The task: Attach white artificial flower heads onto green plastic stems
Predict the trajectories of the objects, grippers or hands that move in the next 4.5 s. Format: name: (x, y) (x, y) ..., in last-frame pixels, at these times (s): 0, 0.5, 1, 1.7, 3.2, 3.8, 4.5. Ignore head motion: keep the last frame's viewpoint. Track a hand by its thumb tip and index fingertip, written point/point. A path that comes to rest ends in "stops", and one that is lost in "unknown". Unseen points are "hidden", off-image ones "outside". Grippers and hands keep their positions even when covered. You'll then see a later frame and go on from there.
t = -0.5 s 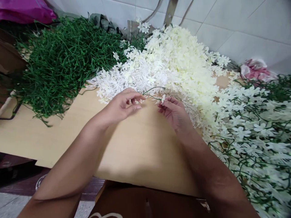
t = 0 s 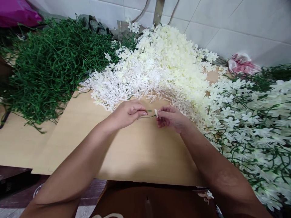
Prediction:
green forked plastic stem: (145, 117) (141, 120) (141, 116) (141, 116) (144, 119) (142, 114) (139, 116)
white artificial flower head: (156, 113) (156, 123) (156, 115) (156, 115) (150, 121) (152, 114) (148, 116)
white artificial flower head: hidden hidden (158, 93) (155, 93) (152, 102) (151, 103) (146, 107)
left hand: (147, 112)/(148, 115) (145, 115)/(142, 121) (143, 78)/(144, 78) (154, 94)/(152, 94) (142, 109)/(145, 110) (149, 106)/(145, 105) (145, 107)/(143, 107)
right hand: (154, 114)/(160, 116) (155, 98)/(151, 100) (162, 92)/(161, 91) (155, 92)/(156, 95) (151, 103)/(153, 103) (150, 103)/(151, 104) (144, 108)/(148, 108)

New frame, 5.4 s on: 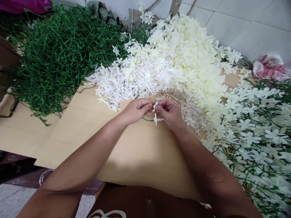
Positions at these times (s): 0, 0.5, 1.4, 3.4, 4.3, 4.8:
left hand: (156, 105)/(149, 113) (153, 107)/(147, 114) (151, 106)/(147, 113) (156, 104)/(156, 112) stops
right hand: (153, 108)/(156, 106) (151, 111)/(158, 110) (149, 109)/(156, 109) (169, 47)/(165, 51) (167, 65)/(162, 68) (138, 71)/(139, 68)

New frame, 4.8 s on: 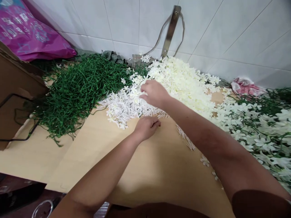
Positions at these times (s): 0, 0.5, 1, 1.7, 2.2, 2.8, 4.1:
white plastic flower stamen: hidden (159, 86) (151, 111) (149, 113) (155, 109) (157, 106) (152, 108)
white artificial flower petals: hidden hidden hidden hidden (132, 89) (130, 85) (149, 111)
left hand: (158, 122)/(158, 127) (157, 121)/(159, 125) (152, 111)/(150, 109) (152, 108)/(145, 110) (130, 90)/(130, 90) (131, 89)/(130, 88) (154, 111)/(148, 109)
right hand: (142, 96)/(143, 93) (158, 89)/(158, 93) (151, 113)/(153, 119) (149, 112)/(152, 113) (152, 108)/(154, 109) (154, 106)/(155, 106) (151, 111)/(150, 107)

